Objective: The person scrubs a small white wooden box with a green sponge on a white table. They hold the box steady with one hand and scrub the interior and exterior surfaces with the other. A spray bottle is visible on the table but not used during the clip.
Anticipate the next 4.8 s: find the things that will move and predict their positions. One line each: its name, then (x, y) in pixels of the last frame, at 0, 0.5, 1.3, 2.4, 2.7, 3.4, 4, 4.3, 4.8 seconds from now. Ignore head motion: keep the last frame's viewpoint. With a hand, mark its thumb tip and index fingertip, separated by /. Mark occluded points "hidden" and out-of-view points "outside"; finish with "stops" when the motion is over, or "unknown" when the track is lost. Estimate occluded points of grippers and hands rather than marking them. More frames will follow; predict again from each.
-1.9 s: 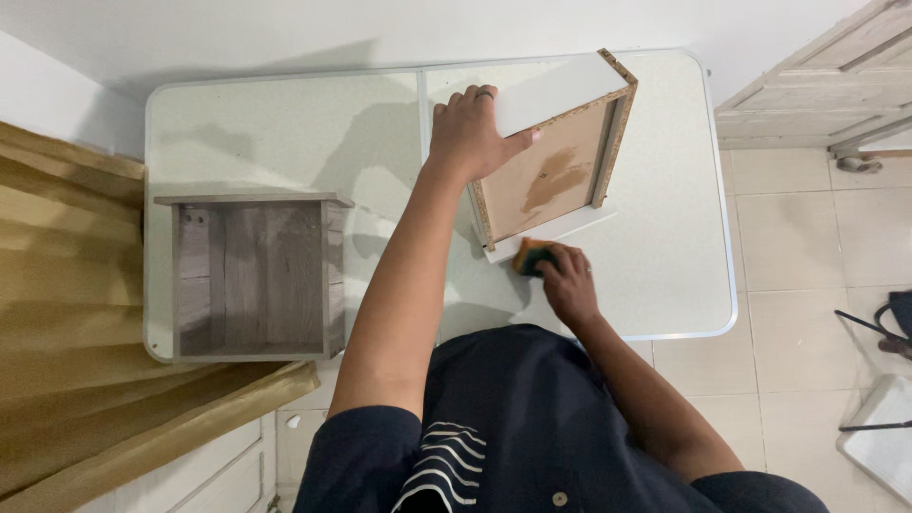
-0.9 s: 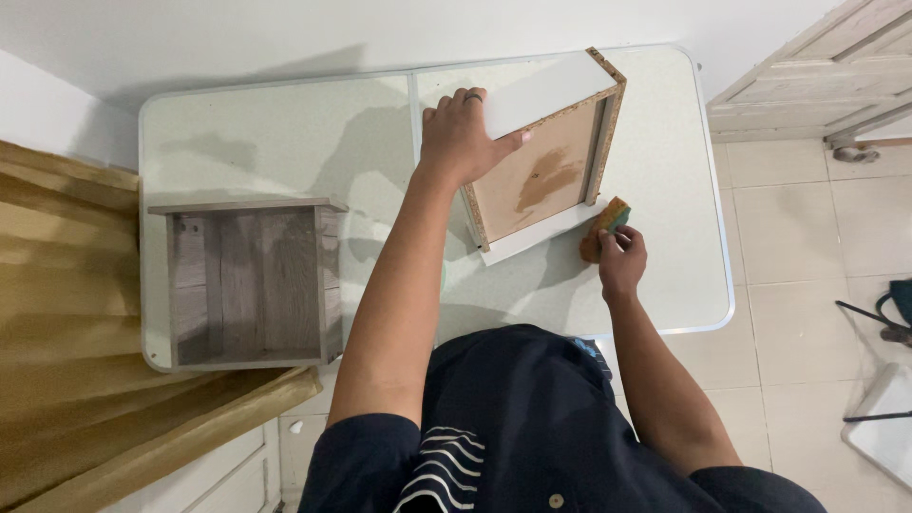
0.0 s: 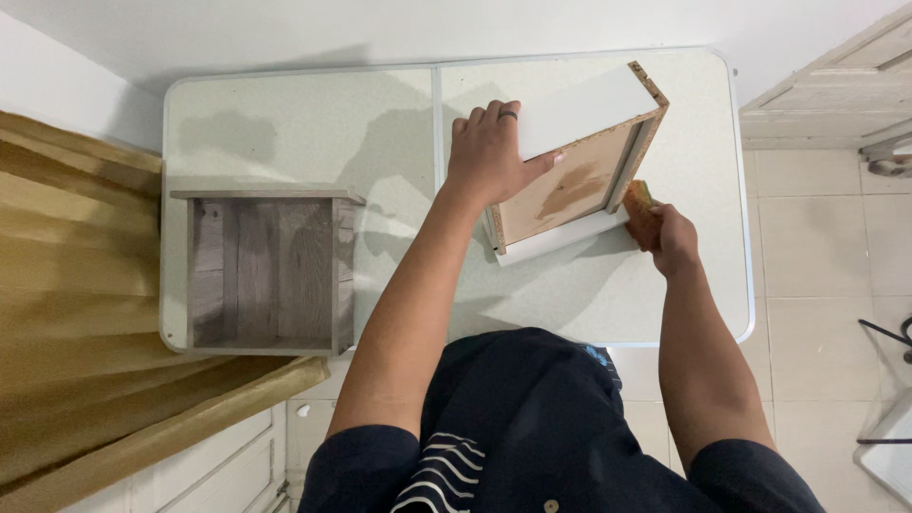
green and yellow sponge: (641, 211) (631, 244) (594, 241) (577, 248) (576, 239) (560, 255) (542, 256) (525, 266) (526, 263)
right hand: (659, 208)/(645, 202) (625, 262)/(639, 240) (595, 260)/(600, 242) (571, 272)/(580, 251) (563, 263)/(573, 241) (553, 279)/(561, 259) (541, 281)/(545, 257) (523, 291)/(528, 267) (526, 288)/(529, 265)

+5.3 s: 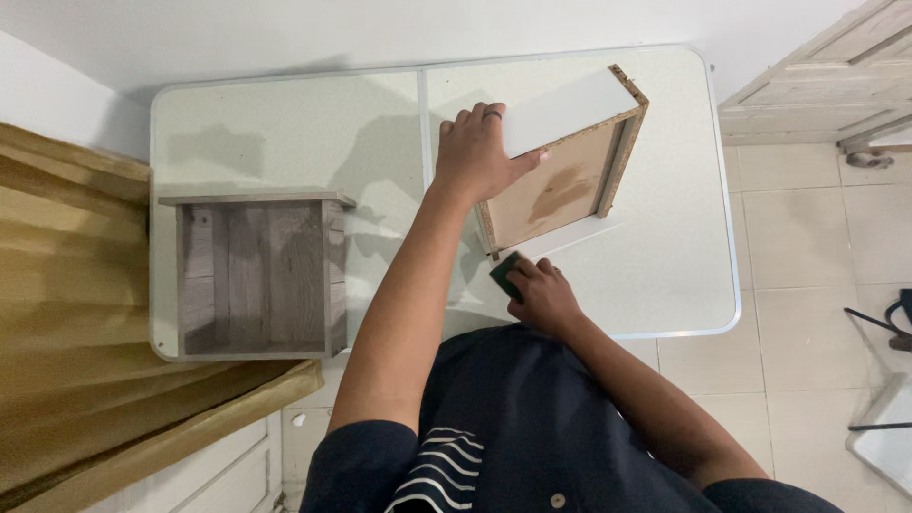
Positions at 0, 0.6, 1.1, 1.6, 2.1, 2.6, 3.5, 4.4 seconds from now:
green and yellow sponge: (509, 275) (502, 283) (518, 260) (523, 253) (531, 251) (549, 243) (572, 235) (590, 235)
right hand: (517, 304)/(511, 278) (523, 307)/(508, 289) (515, 289)/(522, 259) (517, 277)/(526, 249) (526, 273)/(531, 251) (544, 267)/(551, 241) (566, 255)/(575, 230) (586, 251)/(596, 234)

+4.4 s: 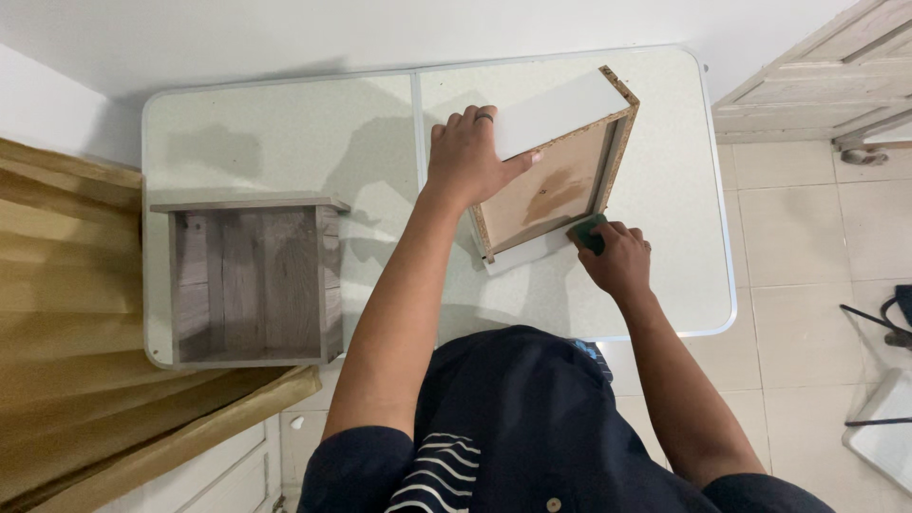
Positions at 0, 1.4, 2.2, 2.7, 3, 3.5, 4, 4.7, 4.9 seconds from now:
green and yellow sponge: (587, 234) (619, 221) (584, 235) (565, 248) (554, 243) (515, 259) (471, 266) (472, 269) (487, 281)
right hand: (584, 251)/(593, 232) (613, 242)/(623, 222) (588, 260)/(592, 237) (569, 274)/(571, 250) (547, 268)/(555, 243) (518, 286)/(519, 262) (478, 291)/(474, 269) (480, 292)/(479, 284) (498, 305)/(493, 280)

